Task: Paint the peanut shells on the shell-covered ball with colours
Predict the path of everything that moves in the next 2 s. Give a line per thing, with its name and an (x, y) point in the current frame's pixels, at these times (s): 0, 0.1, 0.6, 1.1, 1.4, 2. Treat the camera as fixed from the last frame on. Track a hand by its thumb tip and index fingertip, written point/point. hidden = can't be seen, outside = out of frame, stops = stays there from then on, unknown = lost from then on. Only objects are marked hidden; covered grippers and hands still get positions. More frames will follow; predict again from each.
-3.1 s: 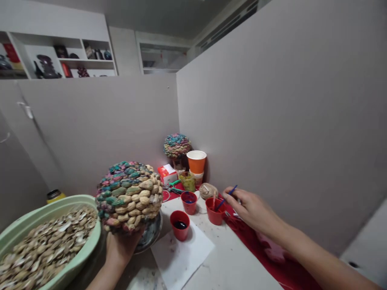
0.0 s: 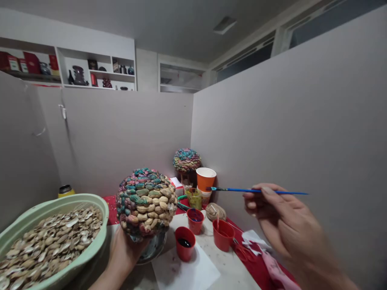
blue paintbrush: (257, 191) (246, 187) (209, 188) (207, 193) (201, 194) (225, 198)
right hand: (256, 182)/(248, 189) (249, 180)/(241, 186) (205, 183)/(200, 186) (201, 192)/(194, 194) (193, 193)/(187, 196) (211, 195)/(205, 197)

